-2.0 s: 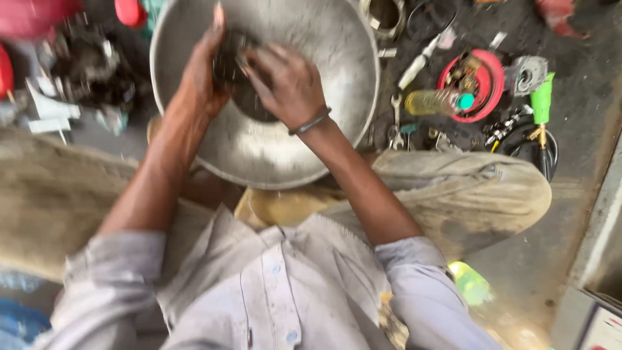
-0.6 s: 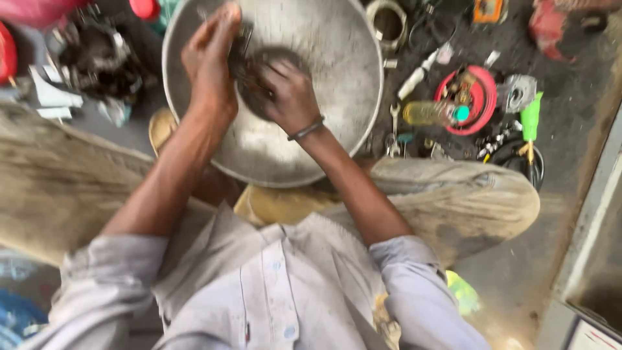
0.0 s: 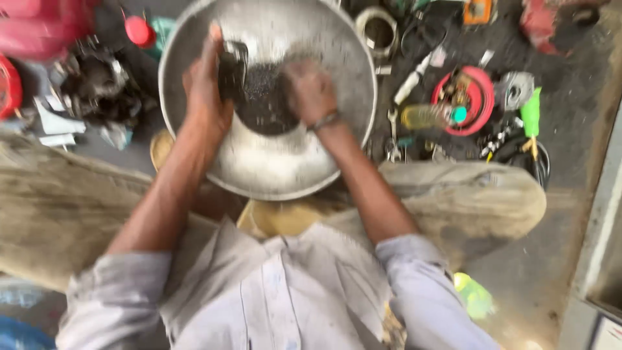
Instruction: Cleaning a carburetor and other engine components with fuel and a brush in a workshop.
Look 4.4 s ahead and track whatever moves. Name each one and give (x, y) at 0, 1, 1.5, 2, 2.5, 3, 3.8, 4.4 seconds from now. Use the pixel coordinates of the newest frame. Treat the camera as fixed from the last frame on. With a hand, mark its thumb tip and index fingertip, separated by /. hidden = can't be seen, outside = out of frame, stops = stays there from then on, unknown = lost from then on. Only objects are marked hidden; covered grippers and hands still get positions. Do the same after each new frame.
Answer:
small dark metal engine cover: (232, 70) (231, 84) (224, 79) (232, 79) (235, 74) (246, 72) (229, 71) (243, 80)
small cleaning brush: hidden (246, 104) (242, 106) (255, 103) (260, 87) (275, 67) (266, 74) (254, 63)
left hand: (214, 35)/(227, 41) (212, 50)/(232, 59) (199, 43)/(227, 54) (213, 41)/(235, 55) (221, 41)/(244, 58) (238, 48)/(251, 53) (204, 46)/(231, 49) (221, 47)/(249, 57)
right hand: (278, 77)/(269, 69) (251, 103)/(242, 90) (252, 111)/(239, 101) (259, 92)/(245, 90) (254, 94)/(249, 82) (268, 71)/(277, 67) (266, 68)/(278, 73) (249, 68)/(247, 57)

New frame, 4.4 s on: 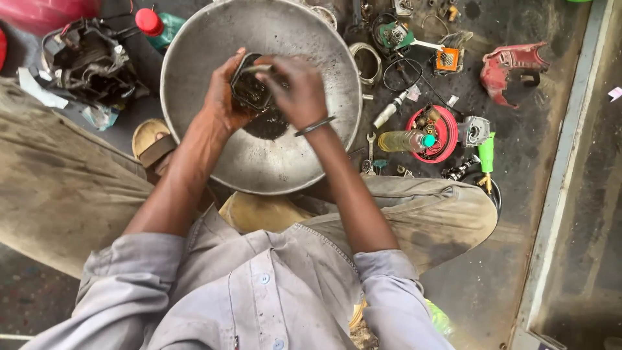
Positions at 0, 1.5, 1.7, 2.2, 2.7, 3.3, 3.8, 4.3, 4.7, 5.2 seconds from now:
small dark metal engine cover: (250, 85) (254, 74) (251, 73) (254, 72) (262, 69) (242, 83) (259, 100) (265, 113) (265, 95) (259, 94)
small cleaning brush: (264, 71) (270, 72) (283, 65) (288, 68) (287, 62) (293, 70) (283, 84) (274, 93) (291, 83) (287, 78)
left hand: (235, 53)/(258, 65) (243, 44)/(260, 53) (241, 44)/(261, 50) (246, 45)/(256, 43) (264, 53)/(263, 43) (225, 48)/(236, 63) (253, 62)/(273, 88) (256, 76)/(284, 108) (249, 58)/(280, 88) (246, 60)/(280, 78)
right hand: (259, 74)/(258, 65) (270, 82)/(269, 66) (278, 67)/(280, 53) (279, 64)/(285, 73) (283, 65)/(283, 59) (281, 67)/(283, 54) (274, 83)/(270, 69) (275, 96)/(271, 83) (301, 91)/(295, 66) (280, 79)/(276, 67)

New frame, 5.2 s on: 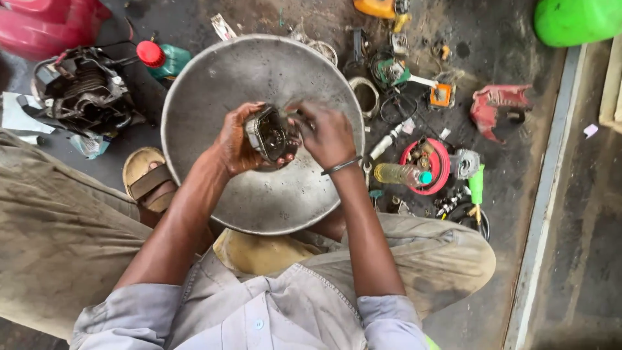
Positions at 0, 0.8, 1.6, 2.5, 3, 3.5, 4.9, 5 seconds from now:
small dark metal engine cover: (269, 133) (252, 123) (240, 123) (256, 142) (261, 140) (262, 137) (254, 135) (258, 125)
small cleaning brush: (297, 119) (282, 133) (277, 118) (278, 143) (283, 129) (284, 123) (292, 131) (283, 142)
left hand: (259, 102)/(290, 118) (236, 81)/(269, 105) (235, 88)/(254, 100) (255, 102)/(271, 121) (261, 106)/(274, 127) (262, 111)/(269, 123) (263, 101)/(273, 120) (260, 93)/(272, 116)
right hand: (291, 119)/(287, 108) (284, 143)/(279, 128) (271, 122)/(270, 107) (284, 139)/(276, 131) (281, 135)/(276, 124) (287, 125)/(285, 114) (295, 135)/(285, 123) (290, 141)/(280, 131)

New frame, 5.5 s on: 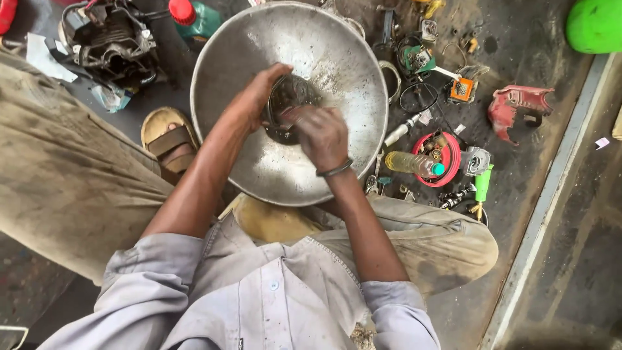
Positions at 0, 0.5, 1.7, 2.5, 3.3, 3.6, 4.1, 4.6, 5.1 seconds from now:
small cleaning brush: (293, 115) (302, 105) (310, 109) (327, 85) (314, 101) (303, 95) (301, 94) (299, 88) (309, 87)
left hand: (287, 67)/(293, 90) (287, 64)/(292, 85) (291, 66)/(288, 75) (265, 53)/(294, 71) (273, 60)/(292, 81) (287, 73)/(300, 95) (283, 67)/(295, 91) (278, 65)/(295, 83) (273, 65)/(290, 78)
right hand: (300, 121)/(289, 115) (311, 120)/(300, 112) (307, 104)/(308, 89) (318, 90)/(324, 82) (319, 102)/(304, 97) (309, 92)/(301, 84) (302, 99)/(302, 90) (302, 93)/(296, 88) (310, 93)/(308, 86)

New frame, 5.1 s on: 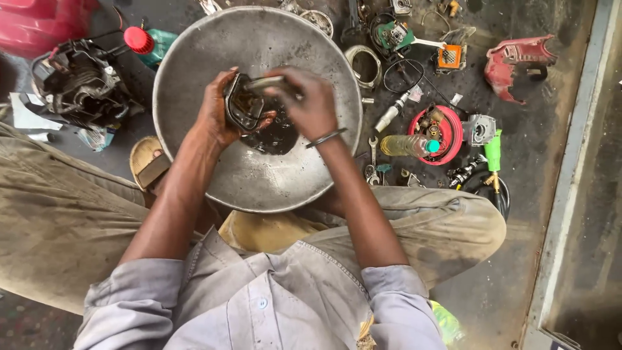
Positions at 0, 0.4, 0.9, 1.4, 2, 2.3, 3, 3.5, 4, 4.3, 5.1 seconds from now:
small dark metal engine cover: (244, 102) (249, 100) (249, 94) (241, 87) (236, 87) (233, 88) (260, 110) (251, 99) (170, 99) (244, 101) (232, 73)
small cleaning brush: (270, 84) (266, 86) (272, 79) (277, 72) (267, 81) (268, 86) (281, 112) (298, 108) (229, 91) (289, 97) (285, 71)
left hand: (230, 71)/(254, 79) (231, 69)/(258, 81) (240, 60)/(253, 66) (227, 54)/(244, 66) (206, 61)/(243, 64) (207, 49)/(243, 63) (239, 76)/(263, 82) (228, 63)/(262, 84) (150, 48)/(179, 75) (217, 66)/(238, 83) (211, 47)/(230, 56)
right hand: (272, 88)/(270, 82) (269, 91)/(262, 79) (271, 89)/(266, 79) (277, 79)/(277, 73) (268, 90)/(262, 77) (275, 92)/(269, 72) (284, 107)/(279, 88) (297, 111)/(299, 102) (226, 95)/(230, 76) (279, 93)/(283, 83) (287, 68)/(283, 60)

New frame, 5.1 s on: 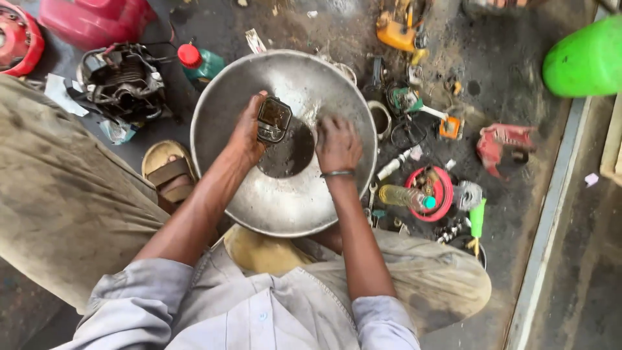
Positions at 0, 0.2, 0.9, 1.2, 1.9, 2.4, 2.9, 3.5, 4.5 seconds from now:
small dark metal engine cover: (273, 120) (279, 122) (289, 138) (298, 149) (286, 159) (283, 138) (282, 146) (278, 136) (274, 143)
small cleaning brush: (320, 128) (309, 148) (315, 138) (352, 145) (334, 149) (313, 139) (315, 145) stops
left hand: (263, 96)/(274, 105) (262, 88)/(282, 100) (299, 151)/(310, 126) (291, 164)/(314, 120) (298, 174)/(299, 152) (301, 152)/(299, 133) (301, 160)/(299, 143) (299, 151)/(296, 133) (275, 119)/(284, 131)
right hand: (322, 126)/(321, 119) (312, 148)/(306, 142) (306, 143)/(309, 128) (337, 147)/(337, 132) (322, 150)/(325, 141) (303, 140)/(304, 128) (321, 142)/(316, 140) (317, 149)/(307, 143) (304, 145)/(306, 140)

